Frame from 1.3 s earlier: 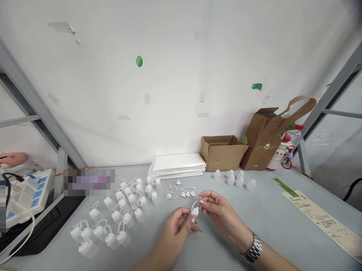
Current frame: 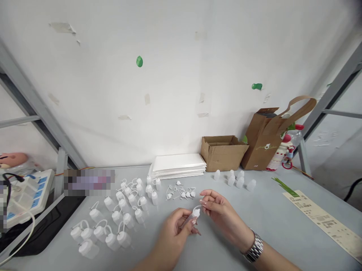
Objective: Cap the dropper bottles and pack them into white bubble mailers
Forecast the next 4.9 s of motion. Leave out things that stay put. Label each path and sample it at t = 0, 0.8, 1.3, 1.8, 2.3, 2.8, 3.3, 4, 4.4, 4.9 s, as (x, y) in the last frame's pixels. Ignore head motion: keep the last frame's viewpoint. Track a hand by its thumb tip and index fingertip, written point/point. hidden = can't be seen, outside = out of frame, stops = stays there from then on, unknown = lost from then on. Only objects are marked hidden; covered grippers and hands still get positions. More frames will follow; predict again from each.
translucent dropper bottle with white tethered cap: (193, 217) (193, 217) (194, 219) (193, 217) (193, 215) (195, 217) (189, 181) (165, 178) stops
left hand: (196, 217)/(196, 220) (196, 217)/(196, 220) (198, 221)/(198, 223) (195, 217)/(196, 220) (195, 216)/(195, 217) (198, 219)/(196, 220) (193, 215)/(194, 221) (194, 216)/(195, 226) (180, 204)/(182, 199) (177, 206)/(181, 200)
right hand: (202, 201)/(202, 196) (201, 202)/(201, 196) (200, 204)/(202, 199) (200, 200)/(200, 200) (199, 201)/(203, 209) (198, 206)/(203, 215) (192, 176)/(193, 181) (164, 170)/(164, 173) (209, 169)/(207, 164) (215, 178)/(214, 178)

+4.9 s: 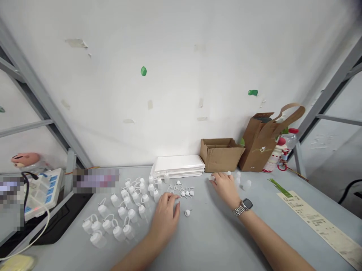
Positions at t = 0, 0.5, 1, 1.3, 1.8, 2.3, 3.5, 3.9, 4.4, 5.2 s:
small translucent dropper bottle: (212, 178) (209, 180) (205, 190) (198, 190) (194, 196) (194, 196) (189, 204) (189, 205) (190, 204) (191, 201)
white tethered dropper cap: (171, 196) (173, 198) (174, 199) (172, 201) (173, 203) (177, 206) (181, 200) stops
left hand: (176, 204)/(181, 198) (171, 201)/(178, 194) (172, 202)/(179, 195) (171, 203)/(178, 195) (174, 201)/(181, 198) (176, 198)/(180, 199) (182, 198)/(183, 196) (184, 201)/(185, 198) (182, 202)/(185, 199) (182, 198)/(185, 201)
right hand: (213, 178)/(212, 178) (216, 182)/(208, 182) (210, 191)/(206, 191) (198, 191)/(197, 191) (194, 198)/(193, 196) (194, 198)/(191, 196) (189, 208)/(185, 198) (190, 209)/(183, 197) (191, 209)/(184, 198) (193, 206)/(186, 198)

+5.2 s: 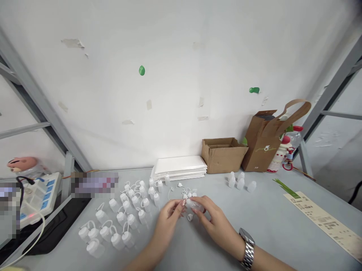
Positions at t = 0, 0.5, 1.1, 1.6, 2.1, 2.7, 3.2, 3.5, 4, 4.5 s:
small translucent dropper bottle: (193, 205) (192, 208) (191, 212) (193, 216) (191, 215) (192, 216) (189, 217) (189, 213) (192, 212) (193, 214)
white tethered dropper cap: (186, 202) (187, 205) (187, 205) (187, 209) (188, 208) (187, 210) (186, 211) (185, 209) (185, 207) (187, 207)
left hand: (184, 201)/(187, 204) (187, 204)/(188, 207) (187, 203)/(192, 203) (189, 206)/(195, 206) (187, 204)/(195, 206) (190, 208)/(194, 208) (188, 206)/(194, 207) (184, 202)/(191, 203) (189, 206)/(191, 199) (187, 209)/(191, 200)
right hand: (196, 210)/(189, 201) (195, 216)/(190, 204) (188, 217)/(187, 216) (193, 221)/(191, 222) (186, 219)/(187, 221) (193, 221)/(189, 219) (187, 220)/(189, 225) (187, 219)/(192, 218) (189, 216)/(192, 215) (192, 217)/(194, 219)

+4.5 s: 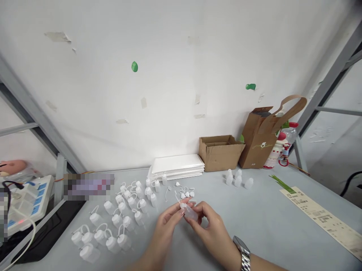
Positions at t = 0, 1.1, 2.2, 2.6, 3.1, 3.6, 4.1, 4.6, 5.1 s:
small translucent dropper bottle: (191, 213) (189, 216) (187, 215) (188, 214) (188, 215) (191, 207) (200, 193) (198, 194) (188, 212)
white tethered dropper cap: hidden hidden hidden hidden hidden hidden (188, 217) (180, 203) (179, 202)
left hand: (184, 209)/(189, 199) (184, 212)/(191, 201) (179, 209)/(190, 202) (180, 209)/(188, 199) (180, 209)/(188, 199) (176, 200)/(184, 200) (188, 220)/(191, 214) (181, 204)/(184, 197) (179, 199)/(178, 201)
right hand: (189, 216)/(192, 219) (185, 222)/(195, 224) (183, 225)/(193, 222) (186, 223)/(193, 222) (185, 224)/(193, 224) (193, 209)/(189, 217) (200, 195)/(199, 204) (195, 199)/(194, 200) (186, 221)/(193, 219)

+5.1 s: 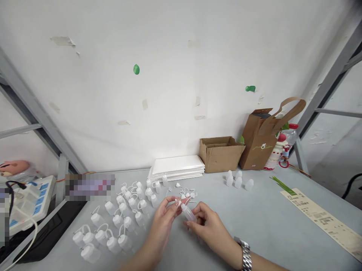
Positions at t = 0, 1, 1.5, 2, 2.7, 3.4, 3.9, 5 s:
left hand: (180, 200)/(179, 201) (181, 201)/(182, 200) (180, 201)/(181, 200) (179, 200)/(181, 200) (181, 202)/(182, 200) (181, 201)/(181, 202) (182, 202)/(182, 202) (188, 209)/(187, 217)
right hand: (186, 222)/(194, 219) (191, 210)/(188, 224) (186, 215)/(187, 217) (192, 203)/(188, 223) (191, 206)/(188, 219) (189, 208)/(190, 220) (188, 211)/(190, 221) (192, 217)/(191, 212)

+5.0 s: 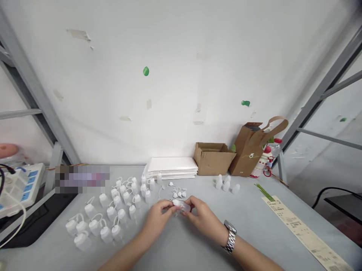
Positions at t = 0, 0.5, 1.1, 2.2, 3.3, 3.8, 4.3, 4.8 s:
small translucent dropper bottle: (182, 205) (182, 208) (188, 196) (185, 209) (188, 210) (188, 204) (186, 208) (194, 185)
white tethered dropper cap: (176, 202) (177, 201) (182, 192) (177, 204) (180, 207) (180, 200) (179, 203) (194, 179)
left hand: (180, 205)/(178, 213) (177, 204)/(177, 214) (176, 196)/(177, 198) (171, 194)/(176, 188) (176, 200)/(180, 195) (172, 193)/(178, 196) (176, 198)/(181, 199) (181, 211)/(186, 206)
right hand: (183, 213)/(183, 209) (181, 209)/(181, 215) (188, 201)/(190, 203) (184, 214)/(186, 215) (190, 213)/(189, 211) (188, 208)/(186, 209) (187, 211)/(185, 212) (193, 189)/(191, 189)

